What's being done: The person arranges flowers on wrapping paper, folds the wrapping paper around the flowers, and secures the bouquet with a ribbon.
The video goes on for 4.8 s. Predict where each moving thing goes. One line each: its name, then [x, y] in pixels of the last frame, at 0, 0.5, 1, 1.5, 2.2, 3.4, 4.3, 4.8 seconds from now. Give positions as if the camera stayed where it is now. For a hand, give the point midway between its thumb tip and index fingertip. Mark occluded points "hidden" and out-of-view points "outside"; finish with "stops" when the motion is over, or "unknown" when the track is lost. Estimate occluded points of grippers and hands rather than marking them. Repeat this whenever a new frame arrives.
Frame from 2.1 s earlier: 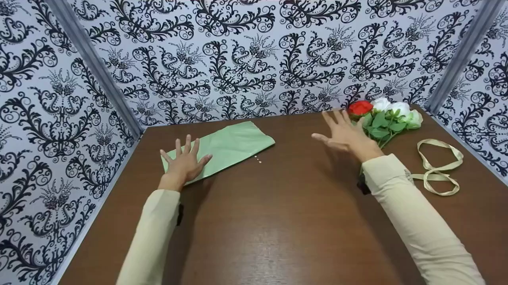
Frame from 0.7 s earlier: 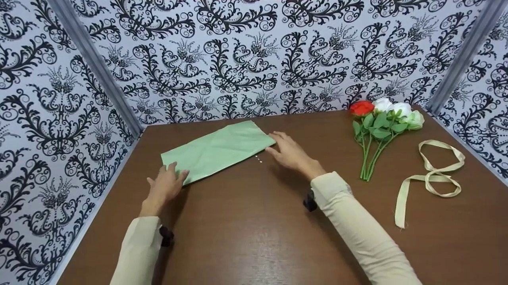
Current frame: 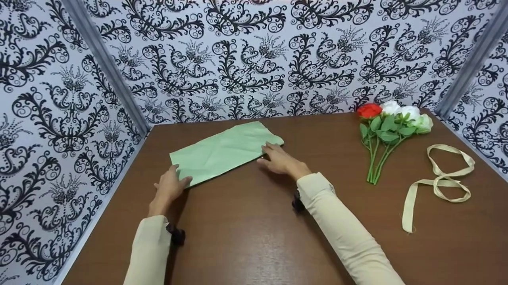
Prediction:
green and cream wrapping paper: [226, 153] [232, 151] [239, 147] [254, 144] [274, 166] [283, 185] stops
left hand: [185, 172] [185, 162] [206, 157] [241, 168] [264, 212] [249, 196] stops
right hand: [262, 155] [269, 160] [273, 140] [282, 113] [304, 157] [321, 194] [355, 156] [372, 158]

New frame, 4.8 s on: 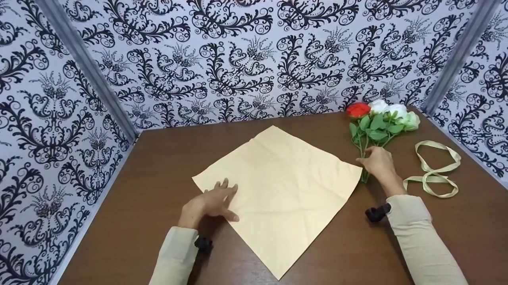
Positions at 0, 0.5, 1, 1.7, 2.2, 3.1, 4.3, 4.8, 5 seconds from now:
white rose with broad leaves: [373, 127] [371, 129] [368, 130] [347, 106] [310, 118] [264, 136] [257, 154] stops
right hand: [362, 157] [367, 161] [371, 155] [345, 143] [315, 153] [273, 172] [261, 186] [271, 175] [282, 167]

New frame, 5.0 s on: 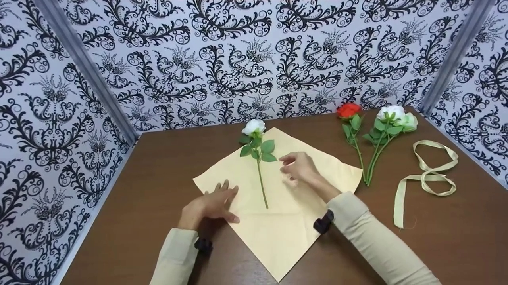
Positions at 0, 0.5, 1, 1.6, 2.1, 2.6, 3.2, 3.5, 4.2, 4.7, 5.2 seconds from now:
red rose: [353, 135] [353, 135] [353, 135] [353, 135] [354, 136] [347, 136] [350, 134] [350, 128] [327, 119] [306, 120] [286, 126]
right hand: [283, 168] [315, 155] [345, 151] [359, 160] [368, 163] [368, 166] [367, 165] [362, 157] [338, 151] [319, 155] [298, 162]

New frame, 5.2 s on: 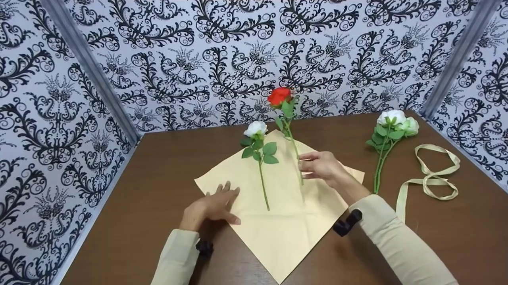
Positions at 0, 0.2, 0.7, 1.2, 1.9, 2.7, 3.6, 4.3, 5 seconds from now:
red rose: [288, 128] [281, 131] [268, 144] [266, 149] [266, 151] [271, 156] stops
right hand: [300, 165] [292, 167] [278, 177] [276, 182] [277, 182] [277, 184] [331, 157] [373, 160] [376, 176]

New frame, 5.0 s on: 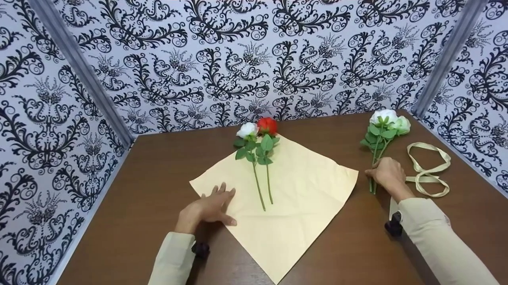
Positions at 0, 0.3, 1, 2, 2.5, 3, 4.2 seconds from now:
large white rose: [379, 139] [379, 140] hidden [345, 127] [310, 126] [278, 137] [263, 149]

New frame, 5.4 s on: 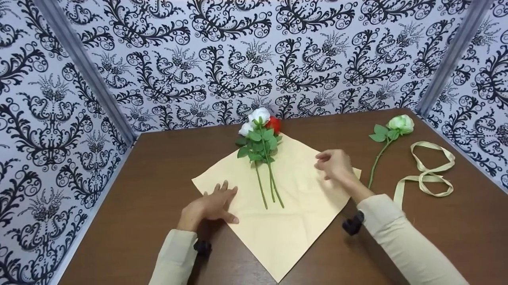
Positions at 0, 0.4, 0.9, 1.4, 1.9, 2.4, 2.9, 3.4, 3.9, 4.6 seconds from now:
pale green rose: [387, 144] [387, 144] [387, 144] [387, 144] [386, 144] [385, 142] [372, 125] [348, 118] [325, 121] [303, 134]
right hand: [317, 164] [343, 160] [362, 163] [370, 169] [375, 172] [378, 168] [366, 155] [344, 149] [324, 154] [304, 165]

